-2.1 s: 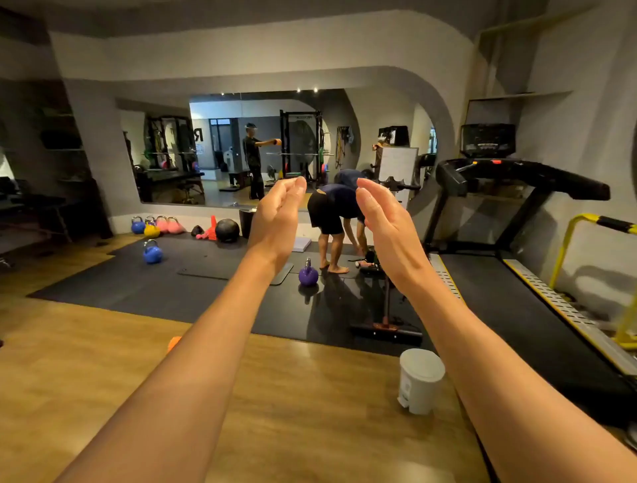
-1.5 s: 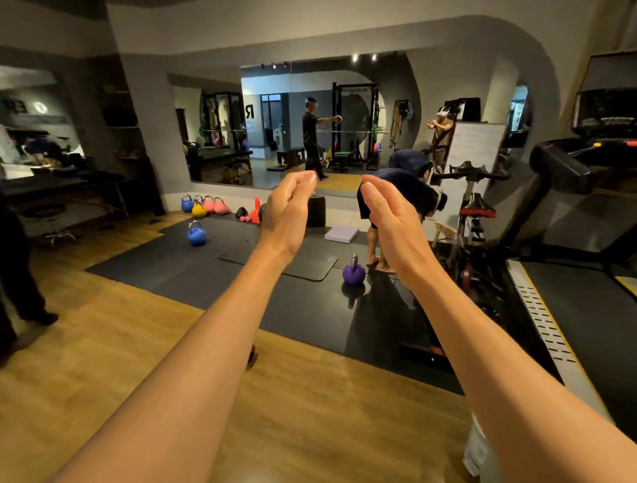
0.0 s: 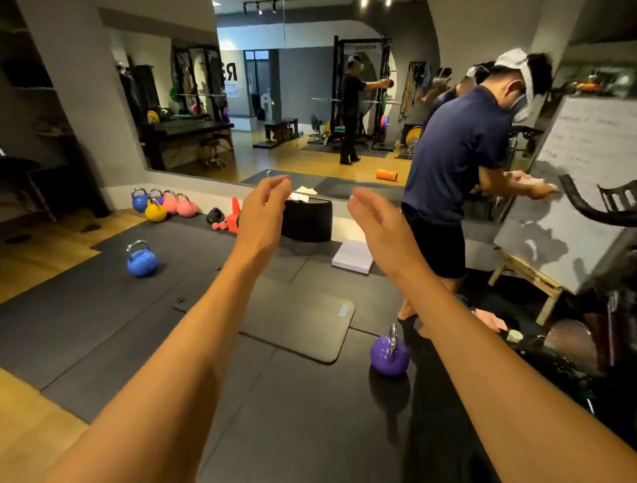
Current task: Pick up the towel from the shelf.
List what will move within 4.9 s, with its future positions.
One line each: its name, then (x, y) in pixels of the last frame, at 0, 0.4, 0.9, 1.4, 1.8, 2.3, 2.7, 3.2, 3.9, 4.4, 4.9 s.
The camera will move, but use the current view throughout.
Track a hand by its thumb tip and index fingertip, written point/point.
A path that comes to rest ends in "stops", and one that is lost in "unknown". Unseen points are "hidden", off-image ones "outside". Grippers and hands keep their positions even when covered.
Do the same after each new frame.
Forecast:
small white towel: (298, 197) (298, 197) (298, 197) (298, 197) (298, 197) (298, 197) (298, 197) (298, 196) (300, 181) (315, 148) (316, 147)
left hand: (287, 177)/(292, 173) (295, 151)/(301, 153) (283, 140)/(288, 141) (277, 134)/(281, 135) (279, 132)/(283, 134) (284, 146)/(287, 147) (290, 168)/(291, 170) (293, 192)/(291, 195) (298, 177)/(299, 177) (311, 143)/(315, 145) (318, 137)/(320, 138)
right hand: (350, 196)/(351, 182) (335, 161)/(336, 156) (307, 140)/(307, 139) (299, 133)/(298, 133) (296, 131)/(296, 132) (296, 146)/(298, 149) (300, 169)/(301, 172) (302, 194)/(305, 197) (304, 182)/(306, 184) (315, 152)/(319, 153) (318, 141)/(319, 144)

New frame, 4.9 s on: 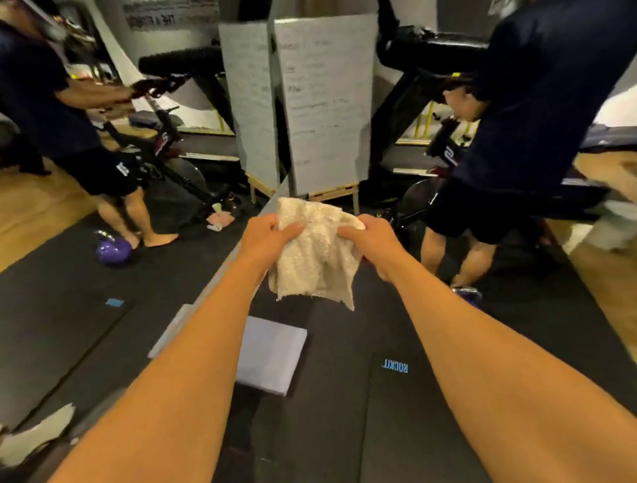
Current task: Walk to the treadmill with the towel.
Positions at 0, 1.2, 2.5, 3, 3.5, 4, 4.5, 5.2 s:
small white towel: (317, 254) outside outside outside outside outside outside outside
left hand: (302, 226)/(298, 226) outside outside outside outside outside outside outside
right hand: (337, 230)/(342, 235) outside outside outside outside outside outside outside

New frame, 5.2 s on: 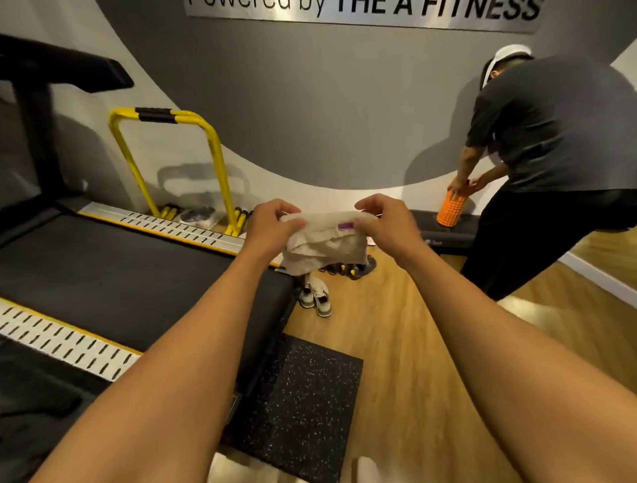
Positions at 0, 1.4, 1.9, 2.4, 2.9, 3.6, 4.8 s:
small white towel: (324, 241) (171, 153) (108, 140) (5, 102) outside outside (2, 260)
left hand: (302, 222)/(301, 215) (146, 146)/(148, 138) (74, 134)/(76, 130) outside outside outside (2, 265)/(0, 267)
right hand: (354, 218)/(356, 206) (177, 132)/(174, 130) (108, 116)/(106, 117) (12, 82)/(9, 83) outside outside (5, 257)/outside

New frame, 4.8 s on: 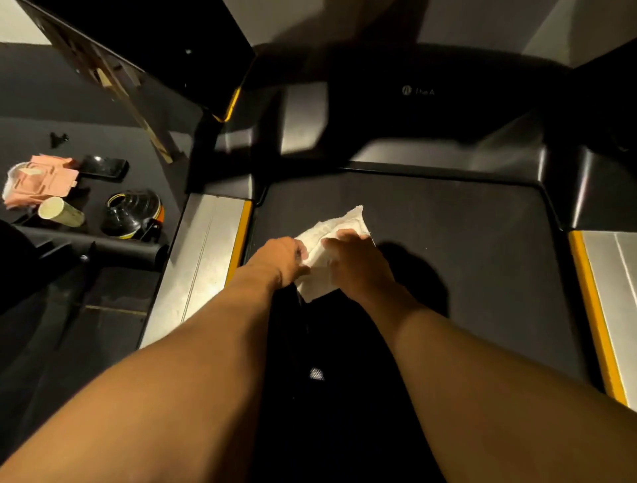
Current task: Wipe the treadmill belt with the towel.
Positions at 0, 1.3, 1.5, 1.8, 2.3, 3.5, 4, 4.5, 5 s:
small white towel: (323, 249) (323, 222) (325, 208) (315, 202) (326, 205) (363, 214) (402, 208) (412, 208) (430, 202)
left hand: (307, 267)/(305, 261) (264, 226)/(268, 213) (265, 223)/(267, 215) (264, 224)/(267, 214) (262, 224)/(263, 207) (275, 231)/(270, 231) (326, 242)/(322, 222) (329, 242)/(324, 221) (416, 224)/(413, 208)
right hand: (331, 254)/(323, 242) (301, 241)/(307, 218) (307, 204)/(307, 188) (296, 218)/(303, 192) (314, 206)/(310, 185) (350, 207)/(342, 203) (386, 202)/(377, 191) (387, 201)/(392, 185) (415, 214)/(424, 191)

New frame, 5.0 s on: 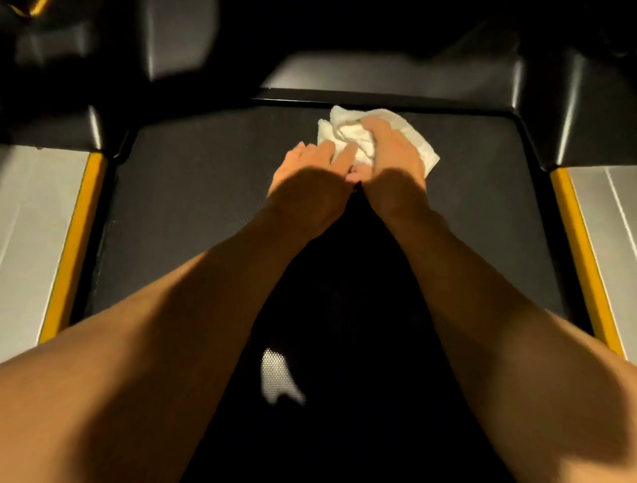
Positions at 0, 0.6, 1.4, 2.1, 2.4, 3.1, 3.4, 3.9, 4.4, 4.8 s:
small white towel: (370, 141) (360, 116) (416, 113) (458, 131) (464, 113) (433, 163) (378, 164) (324, 166) (268, 175) (220, 175)
left hand: (351, 172)/(347, 151) (354, 143)/(352, 133) (406, 131)/(397, 120) (451, 159)/(450, 131) (446, 151)/(456, 109) (419, 203)/(415, 170) (365, 206)/(366, 185) (307, 213)/(312, 201) (264, 228)/(267, 198) (198, 230)/(206, 195)
right hand: (352, 161)/(362, 127) (349, 155)/(350, 143) (410, 151)/(415, 124) (469, 165)/(467, 146) (472, 144)/(474, 122) (440, 194)/(432, 169) (379, 201)/(378, 183) (335, 205)/(335, 202) (284, 213)/(275, 186) (247, 217)/(232, 189)

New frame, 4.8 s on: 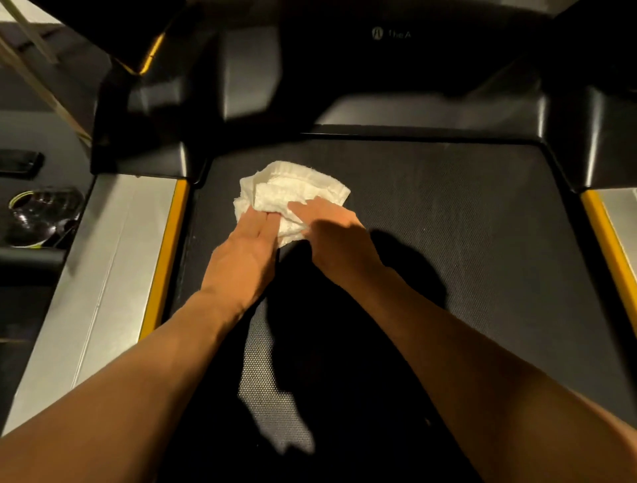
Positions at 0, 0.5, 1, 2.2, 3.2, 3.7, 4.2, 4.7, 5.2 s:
small white towel: (289, 197) (260, 212) (239, 232) (355, 231) (465, 251) (522, 270) (573, 292) (507, 294) (434, 305)
left hand: (269, 244)/(276, 214) (242, 256)/(249, 226) (231, 286)/(227, 267) (348, 268)/(353, 226) (460, 286)/(465, 251) (504, 303)/(522, 260) (549, 324)/(559, 287) (481, 330)/(488, 287) (416, 347)/(421, 303)
right hand: (309, 234)/(295, 209) (282, 241)/(269, 220) (265, 262)/(253, 243) (360, 276)/(354, 261) (483, 291)/(472, 264) (543, 298)/(533, 272) (606, 314)/(595, 302) (504, 332)/(504, 303) (432, 349)/(426, 315)

